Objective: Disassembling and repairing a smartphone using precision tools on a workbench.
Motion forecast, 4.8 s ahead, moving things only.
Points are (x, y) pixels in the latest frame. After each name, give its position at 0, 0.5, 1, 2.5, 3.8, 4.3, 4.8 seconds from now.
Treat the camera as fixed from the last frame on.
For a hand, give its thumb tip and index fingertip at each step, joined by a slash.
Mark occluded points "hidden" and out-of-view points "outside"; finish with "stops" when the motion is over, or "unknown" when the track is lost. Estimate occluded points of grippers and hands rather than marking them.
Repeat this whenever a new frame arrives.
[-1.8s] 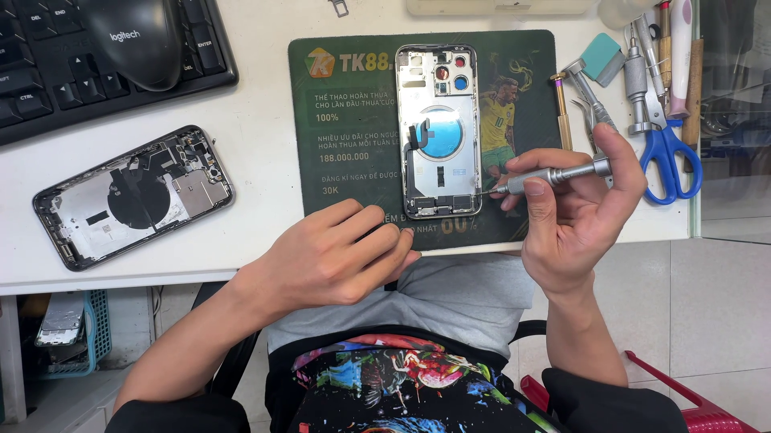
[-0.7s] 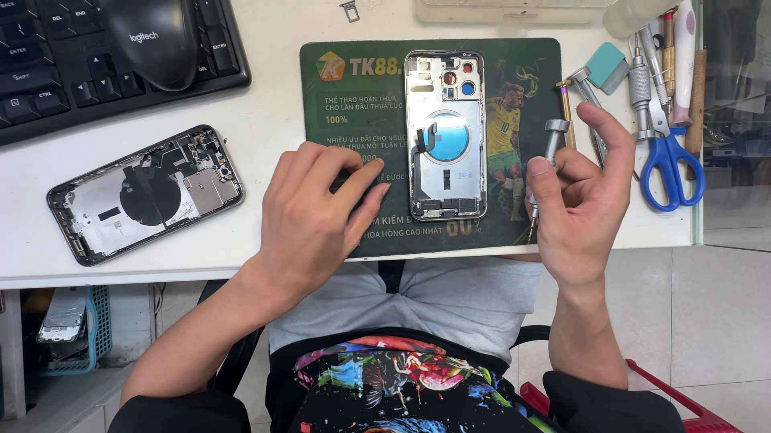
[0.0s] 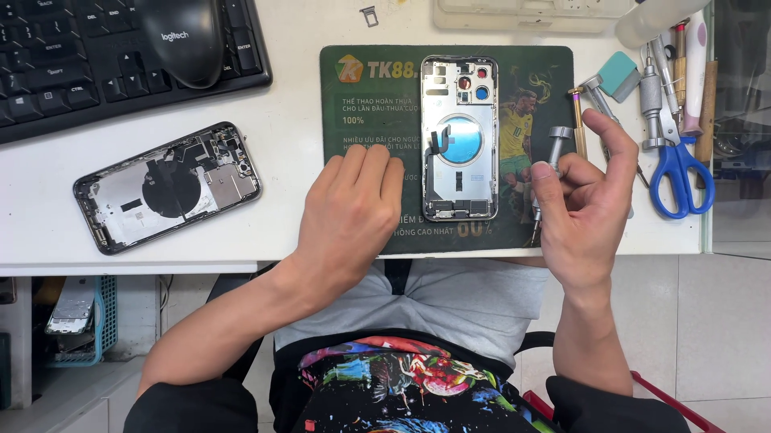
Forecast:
silver precision screwdriver: (546, 182) (546, 183) (545, 183) (567, 134) stops
gold screwdriver with purple band: (579, 130) (579, 130) (579, 130) (579, 130) (528, 157) (512, 151) (505, 150)
left hand: (362, 171)/(381, 194) (388, 137)/(372, 152) (368, 130)/(365, 131) (364, 132)/(363, 119) (430, 222)/(438, 210) (440, 229)/(443, 210) (434, 229)/(441, 207)
right hand: (541, 162)/(589, 119) (540, 163)/(589, 120) (538, 163)/(586, 119) (630, 120)/(636, 112) (511, 178)/(539, 140) (500, 179)/(551, 131) (496, 182)/(542, 138)

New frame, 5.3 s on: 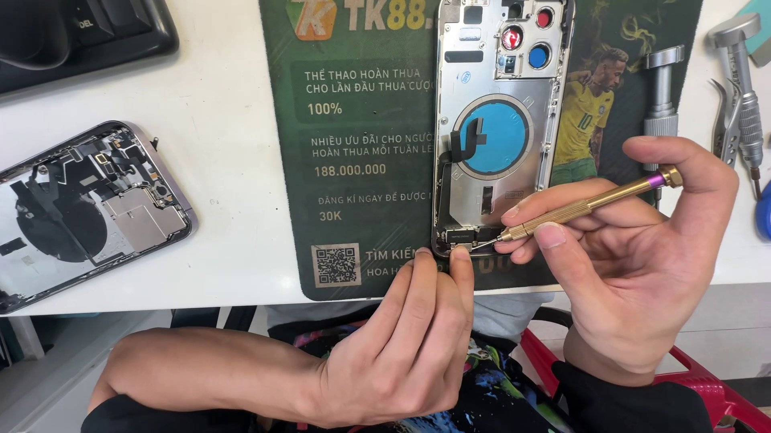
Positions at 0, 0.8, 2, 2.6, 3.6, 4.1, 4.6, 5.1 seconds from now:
gold screwdriver with purple band: (576, 209) (574, 208) (478, 104) (462, 95) (578, 229) (556, 223) stops
left hand: (451, 339)/(464, 253) (438, 312)/(461, 256) (448, 312)/(460, 261) (446, 309)/(459, 259) (454, 304)/(460, 258) (451, 314)/(462, 257) (454, 298)/(461, 257) (455, 300)/(461, 257)
right hand: (543, 219)/(629, 166) (541, 219)/(624, 159) (444, 99)/(535, 71) (440, 84)/(521, 55) (557, 224)/(638, 180) (533, 220)/(611, 180) (538, 224)/(616, 180) (536, 226)/(619, 188)

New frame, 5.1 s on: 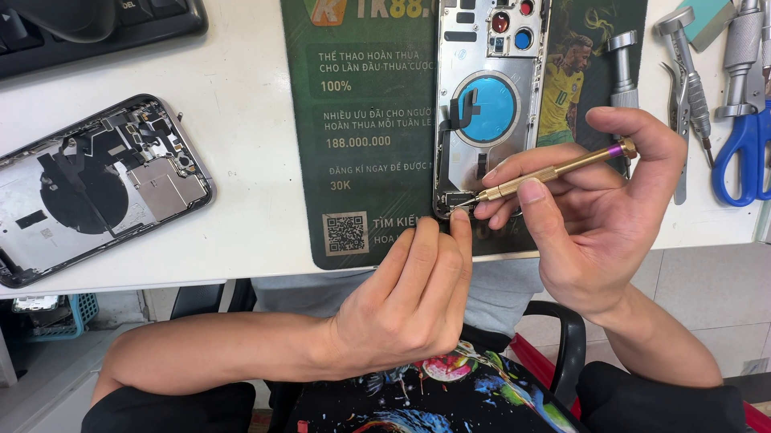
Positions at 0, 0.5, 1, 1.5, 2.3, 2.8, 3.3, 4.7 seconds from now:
gold screwdriver with purple band: (545, 176) (563, 185) (560, 188) (559, 188) (570, 194) (530, 227) (527, 222) hidden
left hand: (458, 248)/(460, 214) (475, 232)/(455, 217) (463, 217)/(451, 218) (466, 219)/(451, 220) (470, 223)/(453, 217) (464, 222)/(451, 223) (464, 225)/(450, 223) (447, 254)/(439, 256)
right hand: (525, 180)/(591, 135) (551, 184)/(615, 136) (544, 188)/(608, 140) (541, 189)/(605, 144) (557, 192)/(629, 146) (517, 238)/(485, 209) (498, 228)/(493, 206) (497, 204)/(485, 236)

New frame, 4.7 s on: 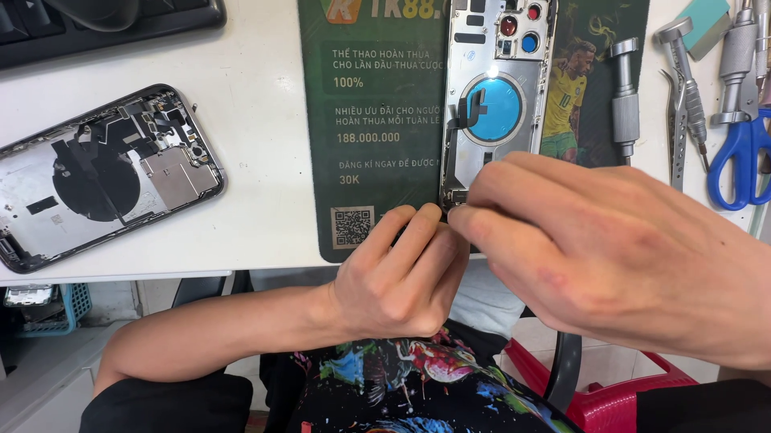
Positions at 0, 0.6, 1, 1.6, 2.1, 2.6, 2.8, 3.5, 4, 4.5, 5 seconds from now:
gold screwdriver with purple band: hidden hidden hidden (718, 198) (633, 176) (633, 175) (634, 176) (631, 176) (631, 175) stops
left hand: (458, 246)/(449, 249) (458, 238)/(445, 248) (457, 239)/(442, 252) (472, 225)/(458, 214) (478, 204)/(463, 190) (475, 209)/(471, 213) (473, 211)/(468, 213) (472, 208)/(469, 209) (474, 217)/(474, 193) (478, 223)/(469, 204) (461, 250)/(449, 218)
right hand: (509, 197)/(497, 227) (507, 190)/(507, 225) (513, 181)/(526, 240) (720, 195)/(706, 158) (619, 166)/(759, 91) (617, 163)/(758, 94) (620, 163)/(756, 93) (614, 165)/(747, 96) (616, 166)/(751, 94) (614, 163)/(748, 93) (621, 162)/(747, 93)

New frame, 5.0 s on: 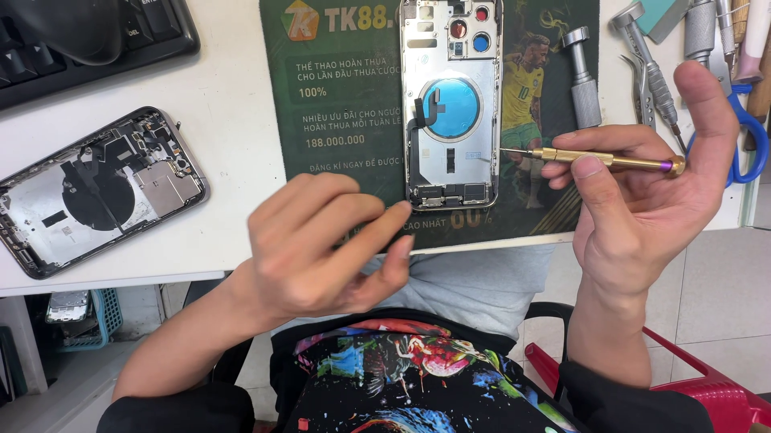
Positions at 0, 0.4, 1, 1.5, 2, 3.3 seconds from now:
silver phone housing with blue circle: (451, 105) (451, 105) (451, 105) (453, 107) (462, 149) (451, 208)
gold screwdriver with purple band: (593, 158) (591, 158) (619, 158) (534, 32) (548, 69) (447, 167)
left hand: (409, 241)/(401, 213) (426, 214)/(414, 196) (417, 183)/(395, 180) (438, 168)/(389, 184) (392, 168)/(391, 161) (449, 281)/(394, 197)
right hand: (580, 152)/(693, 74) (578, 151)/(686, 75) (625, 140)/(721, 49) (516, 36)/(506, 18) (549, 65)/(596, 105) (431, 164)/(447, 171)

